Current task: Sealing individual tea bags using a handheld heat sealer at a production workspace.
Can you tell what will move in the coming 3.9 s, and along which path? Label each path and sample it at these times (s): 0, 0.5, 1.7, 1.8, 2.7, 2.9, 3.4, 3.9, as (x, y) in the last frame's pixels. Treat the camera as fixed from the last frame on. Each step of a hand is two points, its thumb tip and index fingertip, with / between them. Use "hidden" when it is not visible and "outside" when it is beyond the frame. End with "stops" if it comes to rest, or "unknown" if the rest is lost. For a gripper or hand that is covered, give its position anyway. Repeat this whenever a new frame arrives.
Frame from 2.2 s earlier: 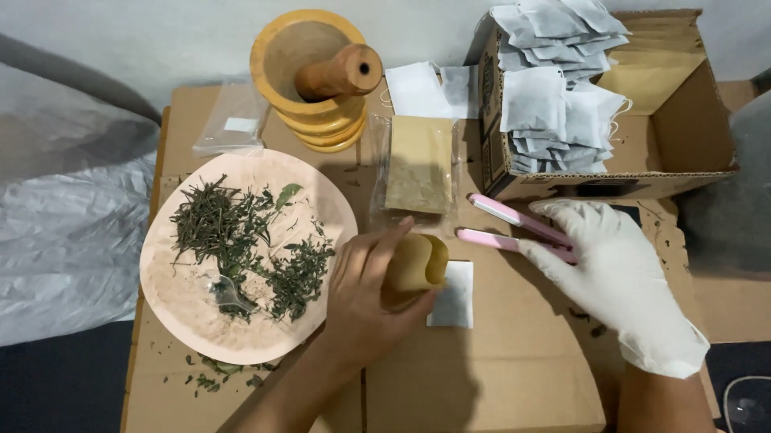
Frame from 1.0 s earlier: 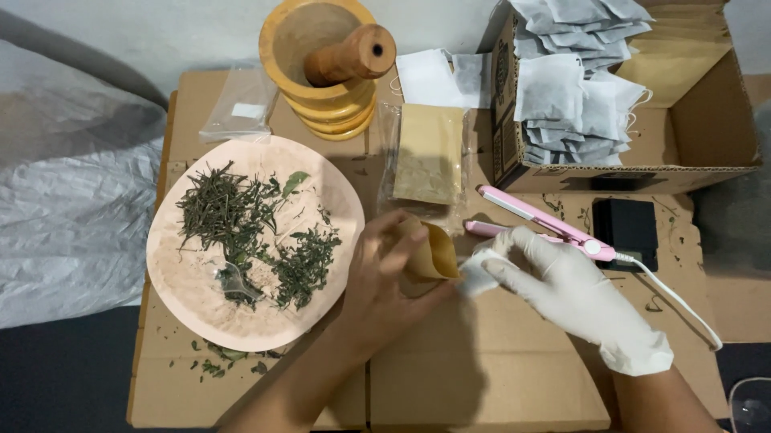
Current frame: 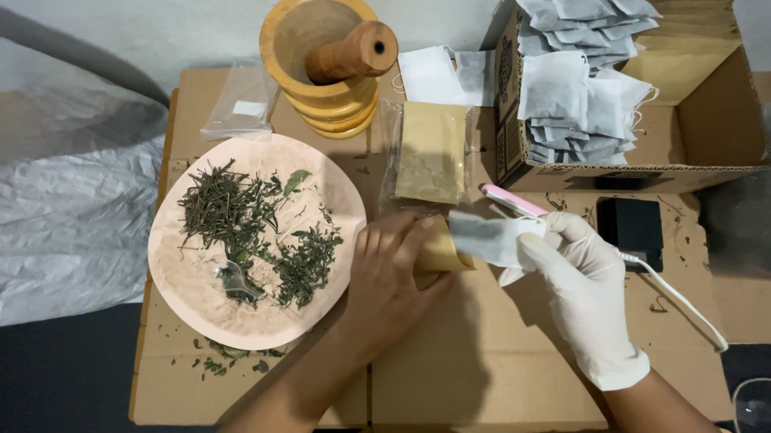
left hand: (456, 272)/(426, 225) (449, 267)/(438, 227) (464, 276)/(456, 235) (463, 273)/(453, 232) (458, 274)/(429, 214) (457, 266)/(447, 219) (460, 271)/(441, 209) (462, 272)/(419, 205)
right hand: (527, 241)/(528, 231) (512, 244)/(518, 249) (478, 268)/(499, 301) (483, 259)/(501, 300) (501, 280)/(486, 264) (518, 239)/(567, 167) (508, 319)/(505, 317) (476, 282)/(482, 260)

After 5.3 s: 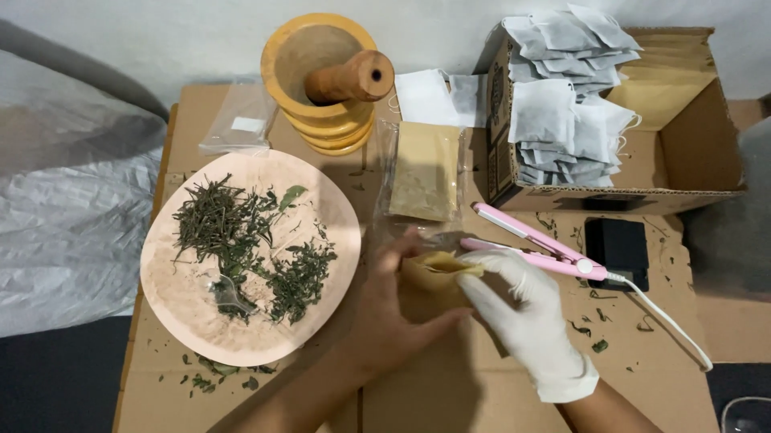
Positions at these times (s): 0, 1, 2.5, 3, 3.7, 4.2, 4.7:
kraft paper pouch: (434, 283) (445, 323) hidden hidden (456, 301) (451, 299) (449, 310)
left hand: (461, 312)/(418, 234) (427, 270)/(428, 255) (445, 284)/(466, 283) (446, 284)/(467, 285) (437, 263)/(438, 254) (442, 262)/(443, 265) (439, 267)/(439, 276)

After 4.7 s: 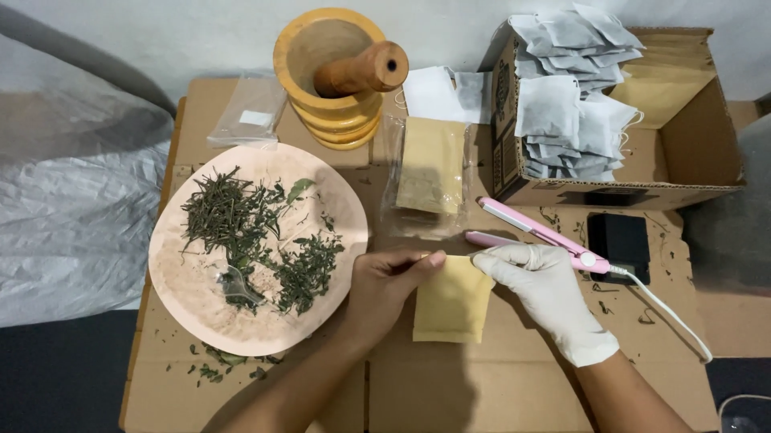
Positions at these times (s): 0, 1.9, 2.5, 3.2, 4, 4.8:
pink handheld heat sealer: (542, 236) (542, 236) (542, 236) (533, 242) (512, 254) (487, 277)
kraft paper pouch: (453, 298) (460, 310) (453, 295) (449, 282) (442, 278) (450, 299)
left hand: (444, 256)/(443, 264) (451, 281)/(453, 265) (450, 273)/(449, 256) (425, 249)/(429, 243) (419, 244)/(421, 248) (439, 255)/(434, 258)
right hand: (471, 263)/(473, 261) (698, 269)/(678, 282) (469, 276)/(470, 278) (503, 260)/(512, 227) (499, 281)/(502, 236) (466, 288)/(475, 269)

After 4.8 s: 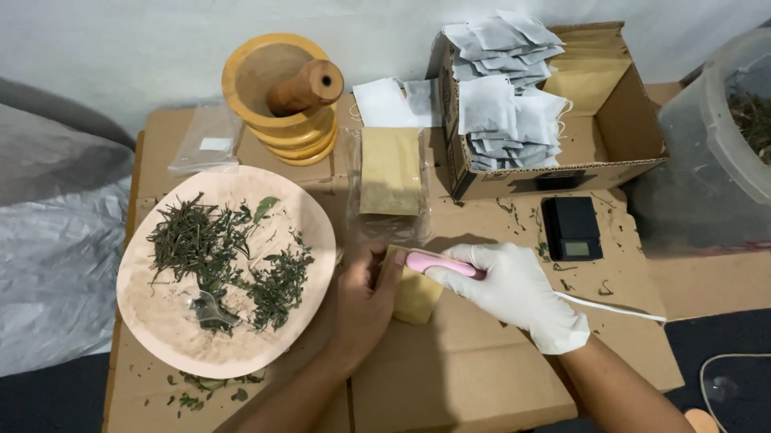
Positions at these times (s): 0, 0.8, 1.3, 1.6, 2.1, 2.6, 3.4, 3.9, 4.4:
pink handheld heat sealer: (451, 266) (488, 224) (450, 265) (451, 264) (459, 266) (473, 257) (442, 300) (443, 310) (450, 295)
kraft paper pouch: (416, 290) (384, 269) (416, 300) (415, 293) (411, 284) (334, 263) (395, 309) (393, 320) (402, 312)
left hand: (400, 249)/(397, 253) (344, 238)/(342, 231) (404, 257)/(401, 266) (403, 248)/(404, 256) (394, 257)/(397, 256) (308, 244)/(305, 225) (408, 280)/(399, 271) (408, 290)/(406, 277) (412, 288)/(406, 267)
right hand: (430, 278)/(438, 259) (476, 227)/(488, 248) (442, 279)/(440, 262) (436, 272)/(436, 260) (448, 278)/(441, 258) (462, 269)/(457, 254) (419, 317)/(448, 315) (429, 324)/(477, 310) (435, 309)/(446, 303)

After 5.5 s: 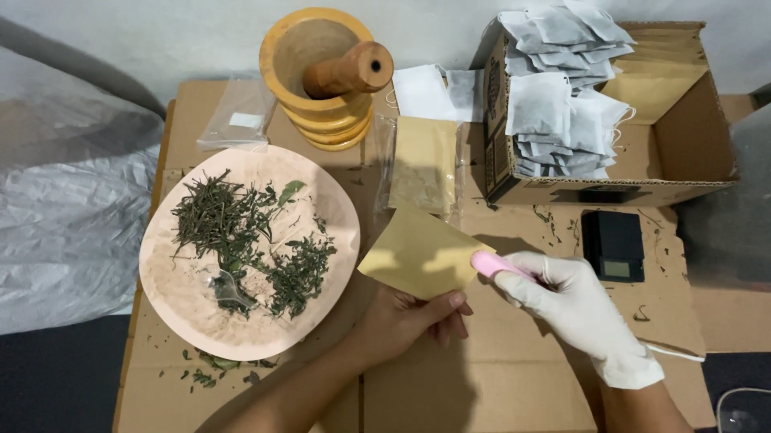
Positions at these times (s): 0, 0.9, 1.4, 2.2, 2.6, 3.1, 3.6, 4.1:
pink handheld heat sealer: (506, 269) (519, 248) (501, 272) (480, 269) (476, 270) (478, 265) (485, 258) (490, 268)
kraft paper pouch: (423, 253) (421, 247) (422, 245) (427, 248) (393, 251) (397, 256) (406, 260) (431, 271)
left hand: (458, 296)/(465, 315) (454, 286)/(461, 300) (464, 290)/(477, 296) (435, 269)/(446, 275) (443, 284)/(451, 280) (449, 292)/(448, 294) (441, 296)/(444, 290) (440, 302)/(434, 294)
right hand: (494, 271)/(480, 277) (507, 253)/(500, 260) (489, 279)/(480, 268) (467, 278)/(487, 248) (478, 274)/(479, 251) (470, 273)/(485, 248) (472, 263)/(491, 241) (470, 284)/(483, 241)

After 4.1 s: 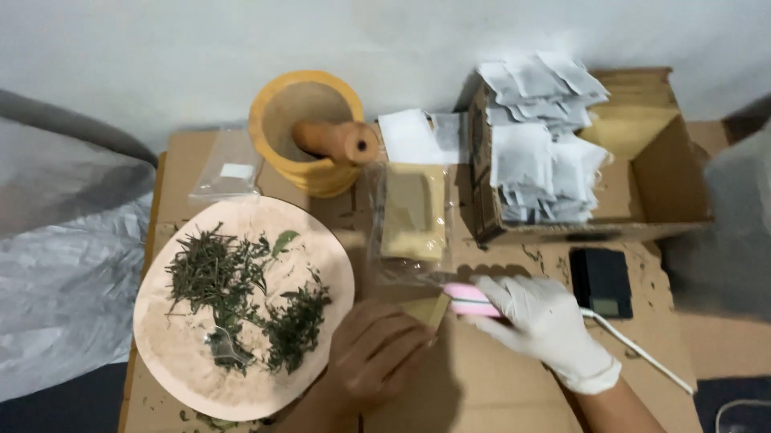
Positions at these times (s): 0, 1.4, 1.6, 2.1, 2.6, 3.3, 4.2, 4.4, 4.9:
pink handheld heat sealer: (479, 302) (474, 299) (491, 289) (469, 299) (481, 310) (476, 304) (491, 321) (500, 312) (495, 306)
kraft paper pouch: (422, 314) (419, 308) (417, 302) (435, 344) (447, 352) (439, 348) (449, 368) (442, 351) (436, 341)
left hand: (431, 344)/(426, 336) (397, 290)/(393, 272) (391, 275)/(389, 266) (426, 298)/(419, 307) (432, 305)/(430, 308) (432, 299)/(432, 307) (434, 328)/(427, 333) (417, 319)/(415, 331) (433, 314)/(421, 329)
right hand: (462, 317)/(471, 276) (460, 327)/(469, 271) (476, 318)/(483, 265) (453, 324)/(458, 300) (468, 328)/(468, 297) (460, 326)/(464, 299) (475, 337)/(474, 314) (482, 333)/(481, 310) (486, 320)/(472, 293)

